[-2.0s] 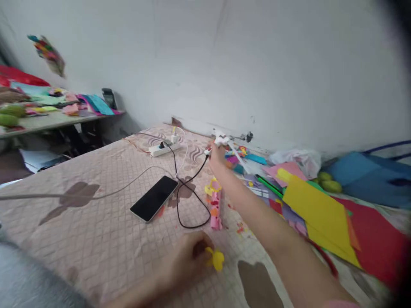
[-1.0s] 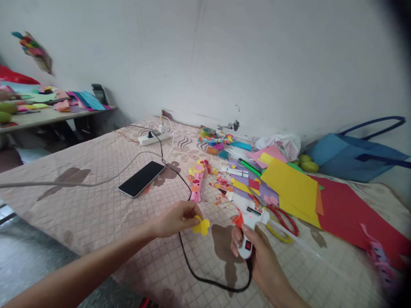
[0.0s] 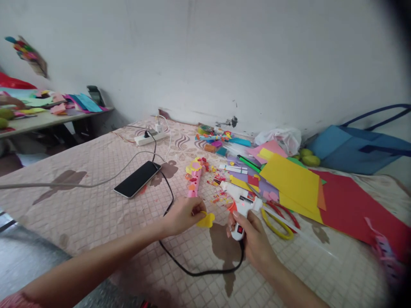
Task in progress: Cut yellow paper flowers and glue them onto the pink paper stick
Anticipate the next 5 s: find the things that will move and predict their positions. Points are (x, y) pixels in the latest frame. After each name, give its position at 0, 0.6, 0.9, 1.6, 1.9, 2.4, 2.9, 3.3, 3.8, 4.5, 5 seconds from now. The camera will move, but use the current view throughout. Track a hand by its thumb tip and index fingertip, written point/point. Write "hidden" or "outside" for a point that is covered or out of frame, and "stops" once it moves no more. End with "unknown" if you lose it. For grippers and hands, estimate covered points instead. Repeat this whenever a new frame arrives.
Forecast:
white hot glue gun: (242, 202) (245, 203) (245, 205) (246, 207) (248, 208) (245, 215) (241, 216) stops
yellow paper flower: (205, 221) (211, 221) (211, 221) (212, 222) (209, 203) (203, 200) (205, 203) (204, 201) (205, 203) (198, 188) (196, 176)
yellow paper flower: (209, 218) (222, 209) (222, 209) (222, 209) (222, 209) (222, 209) hidden hidden hidden hidden hidden
left hand: (203, 216)/(204, 218) (199, 192)/(198, 184) (185, 187)/(188, 181) (206, 219)/(207, 218) (201, 200)/(201, 201) (195, 200)/(197, 202) (195, 204)/(200, 206) (194, 203)/(198, 205) (196, 205)/(199, 208) (191, 188)/(190, 188) (192, 177)/(188, 177)
right hand: (234, 212)/(235, 223) (238, 214)/(237, 225) (238, 215)/(237, 227) (239, 217)/(238, 227) (241, 216)/(239, 228) (240, 224)/(239, 242) (234, 225)/(240, 248) stops

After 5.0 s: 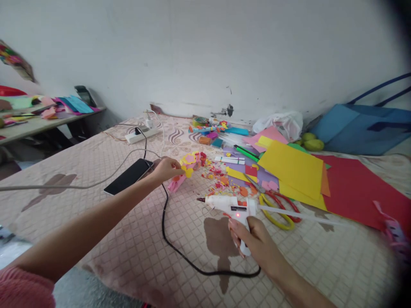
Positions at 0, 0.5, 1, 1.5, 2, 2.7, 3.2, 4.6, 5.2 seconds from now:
yellow paper flower: (187, 171) (187, 171) (193, 165) (189, 171) (188, 173) (187, 172) (187, 171) stops
left hand: (185, 172)/(180, 172) (185, 171)/(181, 172) (189, 167)/(186, 166) (184, 172)/(182, 171) (183, 174)/(182, 173) (186, 171)/(182, 172) (184, 173)/(182, 170) (183, 170)/(179, 169) (183, 170)/(178, 161)

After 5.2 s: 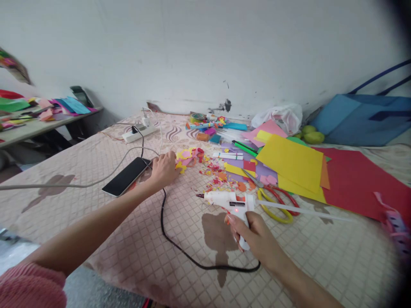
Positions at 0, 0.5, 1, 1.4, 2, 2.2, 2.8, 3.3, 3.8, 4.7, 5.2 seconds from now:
white hot glue gun: (234, 204) (238, 202) (252, 198) (252, 197) (251, 198) (246, 202) (243, 205) (243, 205) (246, 206) (243, 206) (236, 198)
yellow paper flower: hidden (213, 200) (213, 200) (214, 202) (202, 191) (199, 193) (198, 196) (198, 197) (197, 196) (196, 194) (183, 173)
left hand: (180, 168)/(176, 159) (169, 158)/(165, 154) (208, 194)/(209, 191) (211, 200)/(212, 196) (194, 193)/(199, 193) (189, 199)/(196, 199) (188, 201)/(196, 201) (187, 201)/(194, 201) (187, 201)/(193, 201) (187, 199)/(192, 200) (179, 176)/(176, 169)
right hand: (228, 215)/(233, 233) (233, 212)/(232, 225) (247, 207)/(246, 222) (246, 207)/(246, 223) (243, 208)/(246, 226) (240, 212)/(242, 232) (235, 214)/(241, 238) (235, 214)/(242, 237) (237, 217)/(244, 243) (234, 215)/(242, 240) (231, 207)/(235, 226)

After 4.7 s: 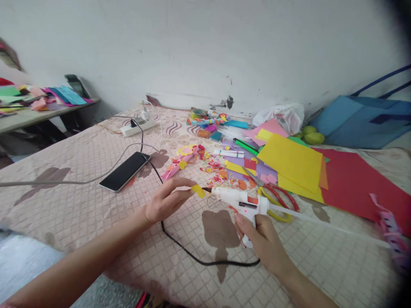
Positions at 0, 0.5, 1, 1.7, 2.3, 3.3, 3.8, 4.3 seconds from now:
white hot glue gun: (244, 204) (237, 196) (220, 200) stops
yellow paper flower: (198, 191) (185, 170) (184, 168) (182, 164) stops
left hand: (188, 196)/(194, 198) (180, 173)/(177, 166) (178, 168)/(178, 164) (176, 164)/(179, 157) (176, 163)/(178, 157) (176, 163)/(176, 156) (174, 163)/(171, 155) (178, 162)/(173, 153)
right hand: (235, 213)/(242, 237) (232, 205)/(236, 224) (217, 208)/(220, 220) (219, 209)/(223, 224) (219, 209)/(223, 223) stops

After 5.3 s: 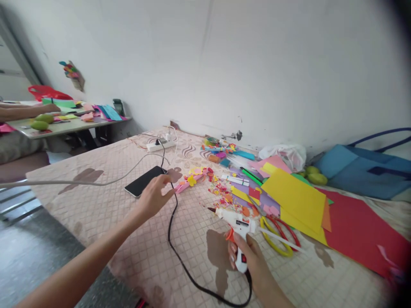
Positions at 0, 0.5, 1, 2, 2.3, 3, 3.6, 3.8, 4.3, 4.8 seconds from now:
white hot glue gun: (238, 226) (238, 226) (237, 226) (237, 226) (238, 226) (238, 226) (238, 226) (238, 226) (234, 213) (205, 181)
pink paper stick with flowers: (189, 181) (189, 181) (189, 181) (189, 181) (189, 181) (189, 181) (195, 177) (195, 176) (194, 159) (198, 146)
left hand: (174, 189)/(172, 182) (184, 178)/(186, 174) (183, 177)/(178, 173) (181, 157)/(181, 161) (169, 164)/(170, 169) (170, 185)/(164, 184) (186, 186)/(186, 178) (185, 183)/(187, 176) (183, 166)/(182, 160) (187, 154)/(187, 148)
right hand: (233, 233)/(231, 247) (233, 234)/(232, 246) (233, 234)/(232, 248) (232, 234)/(232, 249) (232, 234)/(231, 248) (232, 234)/(232, 249) (233, 235)/(231, 244) (233, 233)/(232, 247) (229, 220)/(230, 234) (200, 186)/(200, 186)

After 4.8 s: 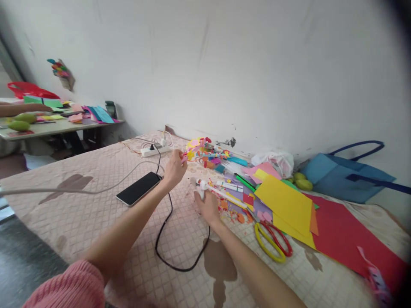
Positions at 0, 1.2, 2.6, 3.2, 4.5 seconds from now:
pink paper stick with flowers: (194, 152) (183, 172) stops
left hand: (184, 161)/(184, 155) (174, 171)/(176, 165) (174, 209)/(168, 212) (185, 207)/(187, 207) (185, 201)/(190, 207)
right hand: (196, 193)/(196, 193) (196, 201)/(196, 198) (197, 200)/(196, 199) (198, 197)/(198, 196) (207, 199)/(207, 198)

